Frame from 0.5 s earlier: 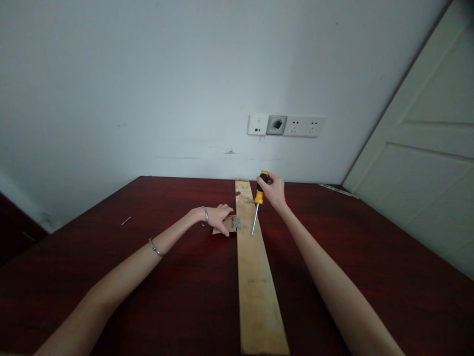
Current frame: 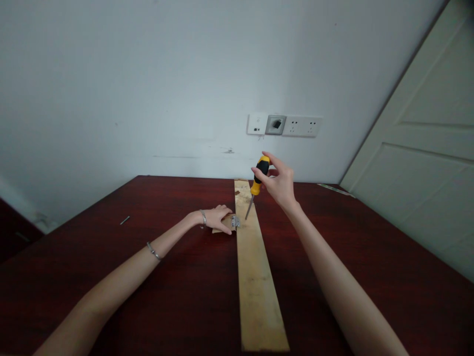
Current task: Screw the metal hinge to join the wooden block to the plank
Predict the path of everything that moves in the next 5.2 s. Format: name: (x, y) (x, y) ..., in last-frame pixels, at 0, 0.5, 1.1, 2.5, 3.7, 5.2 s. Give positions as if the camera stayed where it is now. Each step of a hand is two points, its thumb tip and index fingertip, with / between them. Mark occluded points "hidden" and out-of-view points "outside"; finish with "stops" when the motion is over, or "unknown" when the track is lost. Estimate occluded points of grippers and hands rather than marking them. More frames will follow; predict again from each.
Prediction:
yellow and black screwdriver: (256, 186) (248, 192) (243, 195) stops
right hand: (255, 169)/(261, 153) (245, 178)/(250, 158) (239, 183)/(243, 162) (233, 189)/(237, 164) (238, 186)/(234, 167) (242, 183)/(238, 165)

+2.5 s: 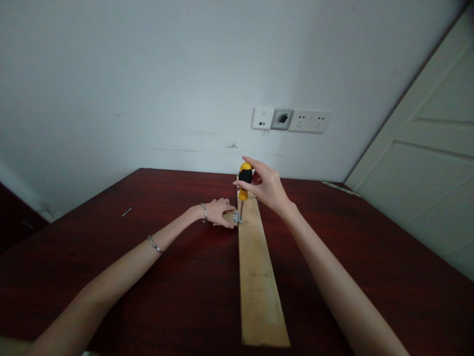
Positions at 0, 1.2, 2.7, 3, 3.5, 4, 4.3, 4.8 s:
right hand: (237, 184)/(241, 158) (243, 181)/(239, 161) (246, 178)/(243, 159) (244, 177)/(242, 159) (245, 180)/(242, 158) stops

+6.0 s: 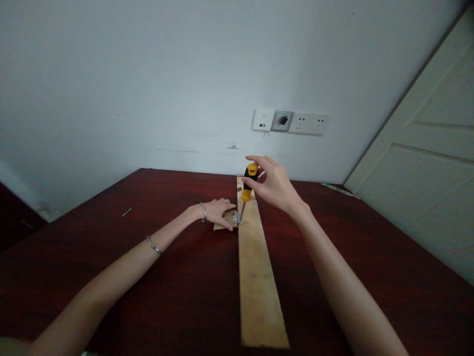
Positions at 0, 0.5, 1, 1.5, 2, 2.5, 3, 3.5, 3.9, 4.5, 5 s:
yellow and black screwdriver: (247, 193) (256, 183) (261, 207) (256, 212) stops
silver screw: hidden hidden hidden hidden (242, 218) (242, 217) (242, 216) (243, 215) (244, 213) (177, 196) (151, 201)
left hand: (233, 232)/(236, 208) (233, 229)/(240, 210) (241, 223)/(240, 222) (240, 223)/(238, 222) (240, 222)/(238, 222) (240, 222)/(240, 221) (241, 221)/(240, 221) (242, 218)/(241, 219) (242, 214)/(242, 214) (178, 196)/(176, 197) (153, 201)/(150, 203)
right hand: (245, 179)/(245, 159) (261, 164)/(265, 143) (255, 186)/(251, 184) (251, 193)/(249, 192) (250, 195)/(247, 196) stops

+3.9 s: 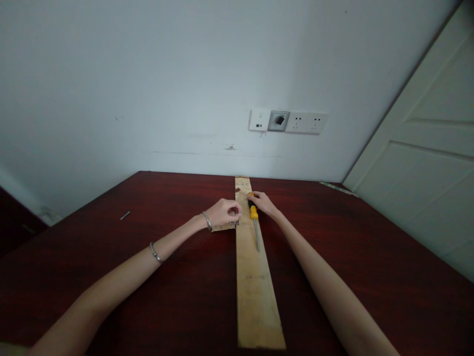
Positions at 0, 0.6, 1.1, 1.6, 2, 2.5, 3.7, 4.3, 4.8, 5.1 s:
yellow and black screwdriver: (254, 214) (255, 214) (256, 215) (256, 214) (255, 214) (254, 214) (255, 215) (262, 177) (256, 178) (257, 177)
silver screw: (239, 214) (174, 198) (149, 203) stops
left hand: (239, 215)/(239, 215) (176, 198)/(174, 199) (151, 203)/(148, 205) (151, 203)/(148, 205) (200, 225)/(204, 204) (227, 236)/(230, 213) (228, 232)/(230, 213) stops
right hand: (248, 196)/(246, 198) (249, 196)/(246, 197) (250, 196)/(246, 197) (250, 196)/(247, 196) (249, 196)/(246, 196) (247, 196)/(245, 196) (247, 204)/(250, 197) (262, 159)/(274, 141) (257, 162)/(268, 144) (259, 162)/(269, 144)

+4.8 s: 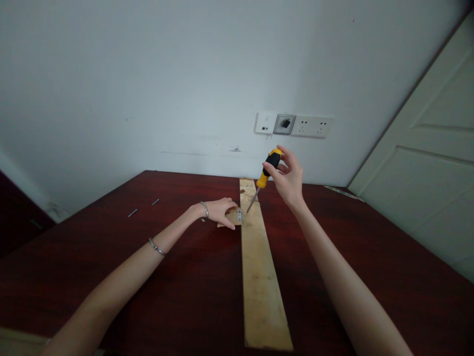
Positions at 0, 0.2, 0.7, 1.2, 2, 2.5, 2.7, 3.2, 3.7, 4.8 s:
yellow and black screwdriver: (264, 179) (265, 179) (263, 180) (269, 199) (256, 213) (254, 218) (254, 218) (262, 180) (250, 186) (248, 188)
right hand: (266, 164)/(276, 146) (267, 164)/(277, 146) (264, 165)/(273, 148) (259, 174)/(257, 172) (242, 195)/(242, 197) (240, 199)/(239, 199) (242, 198)/(241, 199) (267, 161)/(274, 149) (251, 173)/(259, 160) (249, 175)/(256, 160)

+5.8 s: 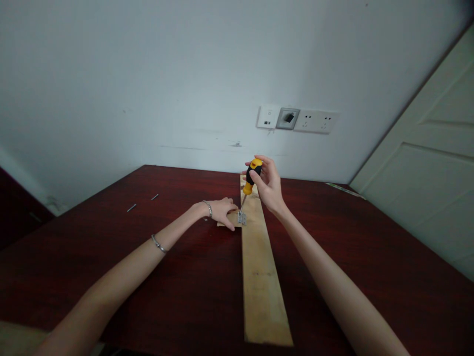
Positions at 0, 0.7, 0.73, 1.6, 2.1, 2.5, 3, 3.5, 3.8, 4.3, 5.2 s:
right hand: (252, 172)/(254, 160) (244, 174)/(244, 158) (244, 174)/(244, 158) (237, 171)/(237, 162) (239, 173)/(235, 156) (235, 170)/(236, 158) (237, 172)/(235, 160) (235, 175)/(234, 157) (237, 174)/(233, 161) (237, 175)/(236, 160) (257, 166)/(254, 147)

